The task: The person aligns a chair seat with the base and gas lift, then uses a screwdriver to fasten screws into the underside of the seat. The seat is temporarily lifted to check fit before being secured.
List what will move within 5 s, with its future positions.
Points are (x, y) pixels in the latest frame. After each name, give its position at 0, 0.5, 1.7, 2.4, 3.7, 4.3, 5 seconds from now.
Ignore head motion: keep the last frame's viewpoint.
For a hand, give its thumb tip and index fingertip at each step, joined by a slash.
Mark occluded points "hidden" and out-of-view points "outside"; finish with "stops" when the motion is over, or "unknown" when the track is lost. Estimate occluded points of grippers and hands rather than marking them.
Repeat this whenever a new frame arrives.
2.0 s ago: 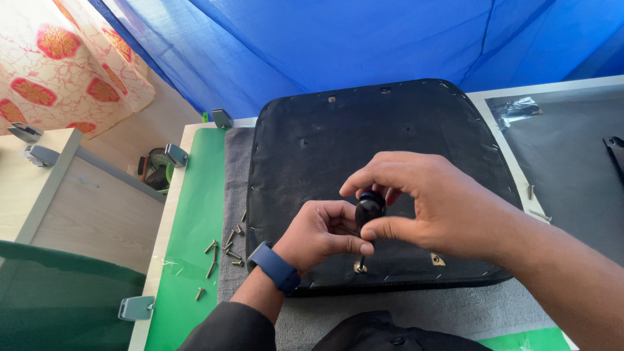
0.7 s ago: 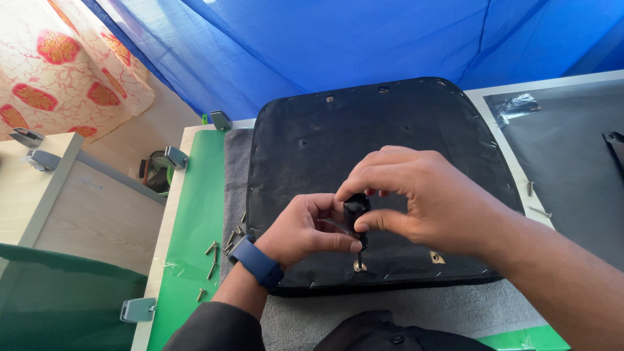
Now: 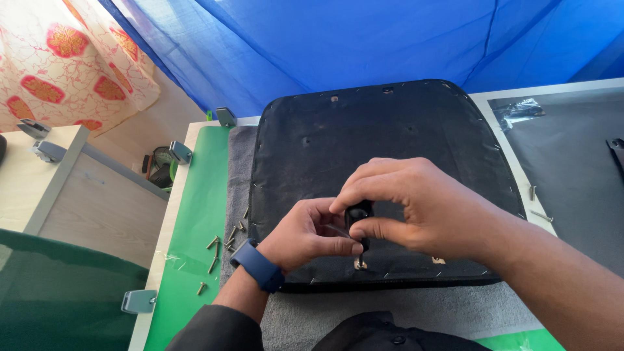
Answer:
black-handled screwdriver: (359, 222) (357, 220) (358, 218) (357, 217) (363, 219) (369, 214) (366, 213)
left hand: (358, 251)/(361, 222) (357, 248)/(360, 225) (358, 239)/(361, 213) (352, 236)/(353, 209) (362, 236)/(361, 207) (362, 243)/(368, 204) (366, 235)/(363, 209)
right hand: (355, 239)/(337, 211) (353, 235)/(335, 203) (365, 207)/(339, 187) (358, 213)/(347, 185) (357, 233)/(343, 202) (363, 217)/(352, 184) (347, 214)/(349, 164)

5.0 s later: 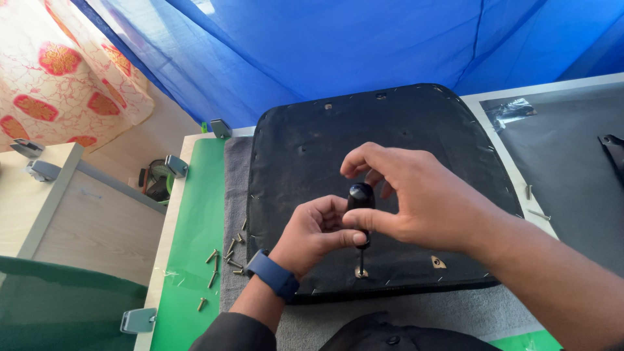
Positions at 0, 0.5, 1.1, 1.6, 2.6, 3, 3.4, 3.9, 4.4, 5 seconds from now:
left hand: (363, 238)/(359, 213) (360, 240)/(361, 215) (358, 253)/(358, 227) (362, 256)/(363, 227) (369, 253)/(366, 237) (365, 252)/(369, 232) (365, 249)/(357, 222) (362, 247)/(358, 234) (359, 241)/(358, 229) (360, 246)/(361, 227)
right hand: (341, 218)/(341, 169) (362, 225)/(346, 205) (366, 227)/(360, 195) (364, 232)/(359, 197) (362, 235)/(333, 187) (365, 231)/(329, 179) (361, 228)/(359, 200) (360, 239)/(333, 169) (357, 227)/(328, 176) (369, 220)/(341, 189)

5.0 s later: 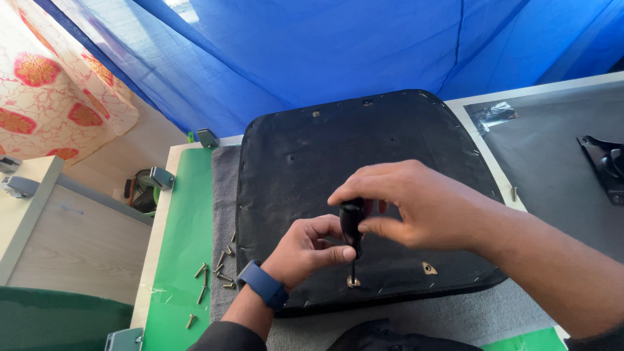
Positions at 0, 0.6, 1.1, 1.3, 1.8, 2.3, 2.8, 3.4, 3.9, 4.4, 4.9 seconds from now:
black-handled screwdriver: (352, 229) (354, 231) (352, 232) (353, 233) (356, 230) (363, 236) (354, 231) (353, 230) (344, 231) (352, 230) (350, 230)
left hand: (353, 256)/(353, 236) (354, 260)/(353, 234) (352, 261)/(350, 235) (350, 258)/(350, 236) (361, 258)/(362, 237) (368, 255)/(366, 226) (357, 258)/(356, 228) (344, 249)/(346, 223) (343, 244)/(348, 226) (356, 263)/(352, 240) (357, 263)/(357, 241)
right hand: (359, 232)/(330, 200) (350, 238)/(352, 204) (349, 241)/(345, 204) (340, 254)/(362, 209) (342, 242)/(358, 196) (347, 232)/(387, 202) (337, 235)/(359, 204) (342, 235)/(345, 202) (349, 240)/(319, 203) (336, 237)/(367, 206) (344, 243)/(353, 207)

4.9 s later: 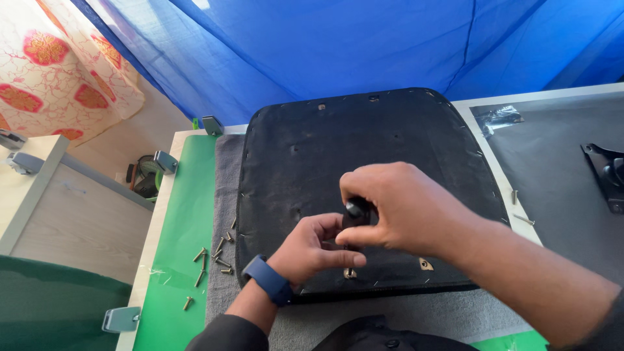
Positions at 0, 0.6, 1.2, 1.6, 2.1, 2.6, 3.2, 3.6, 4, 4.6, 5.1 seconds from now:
black-handled screwdriver: (354, 226) (343, 228) (346, 231) (355, 224) (351, 220) (344, 227) (341, 224) (347, 230) (354, 230) (361, 227) (351, 226)
left hand: (358, 259)/(360, 238) (339, 251)/(352, 233) (347, 255)/(356, 240) (357, 247)/(344, 224) (352, 244)/(348, 220) (349, 251)/(357, 232) (343, 249)/(350, 235) (346, 256)/(355, 238) (350, 250)/(362, 235) (367, 258)/(372, 238) (361, 251)/(358, 230)
right hand: (348, 237)/(358, 203) (352, 221)/(323, 200) (350, 235)/(328, 208) (323, 232)/(380, 194) (354, 210)/(345, 185) (355, 225)/(329, 197) (346, 232)/(331, 186) (346, 231)/(368, 203) (350, 239)/(334, 216) (337, 241)/(339, 195) (327, 215)/(366, 202)

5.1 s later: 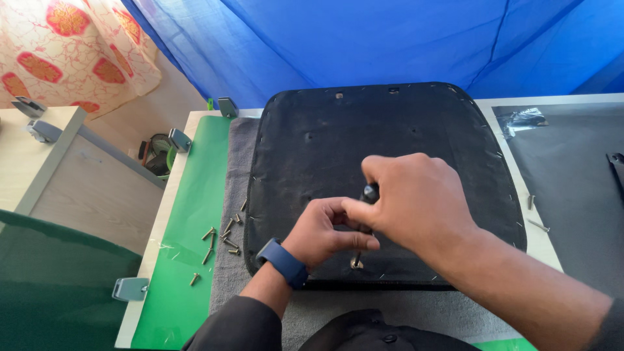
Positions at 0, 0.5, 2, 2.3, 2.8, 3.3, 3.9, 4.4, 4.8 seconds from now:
black-handled screwdriver: (366, 218) (376, 211) (383, 209) (379, 212) (380, 213) (401, 198) (486, 188) (521, 197) (537, 194)
metal screw: (208, 234) (208, 234) hidden (213, 232) (211, 233) (272, 235) (432, 240) (475, 263) (470, 261)
left hand: (374, 245)/(372, 223) (378, 241)/(384, 222) (237, 232)/(233, 221) (206, 236)/(213, 226) (209, 239)/(221, 226) (220, 205)/(223, 191) (408, 239)/(413, 228) (438, 263)/(440, 255) (434, 260)/(436, 251)
right hand: (343, 205)/(384, 195) (375, 210)/(376, 177) (375, 217)/(389, 194) (371, 225)/(383, 196) (370, 224)/(381, 195) (398, 206)/(408, 181) (490, 200)/(500, 167) (526, 216)/(529, 177) (541, 211)/(551, 171)

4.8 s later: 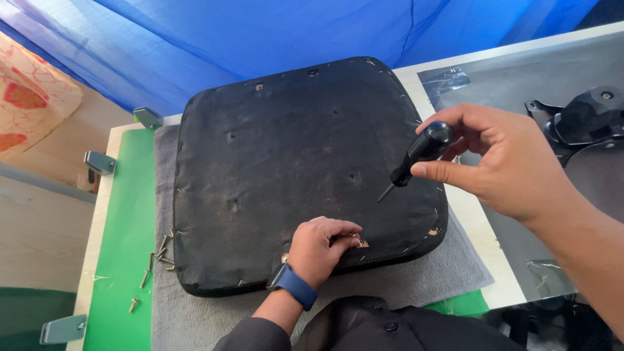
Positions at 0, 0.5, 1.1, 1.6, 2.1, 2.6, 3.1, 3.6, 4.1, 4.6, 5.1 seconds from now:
black-handled screwdriver: (414, 159) (406, 158) (411, 161) (387, 190) (382, 182) (381, 186) (378, 190) (377, 193) (376, 192) (372, 195) (358, 197)
left hand: (357, 238)/(359, 229) (356, 238)/(357, 228) (360, 246)/(365, 238) (356, 247)/(355, 239) (357, 253)/(356, 243) (357, 250)/(356, 242) (357, 251)/(358, 243) (358, 253)/(359, 246) (359, 253)/(359, 245) (359, 253)/(359, 246) (369, 257)/(355, 241)
right hand: (419, 175)/(424, 135) (412, 173)/(413, 135) (414, 175)/(417, 140) (386, 204)/(373, 169) (394, 194)/(376, 158) (392, 198)/(371, 159) (387, 201)/(369, 166) (387, 204)/(365, 167) (384, 203)/(365, 170) (380, 208)/(356, 170) (355, 217)/(353, 172)

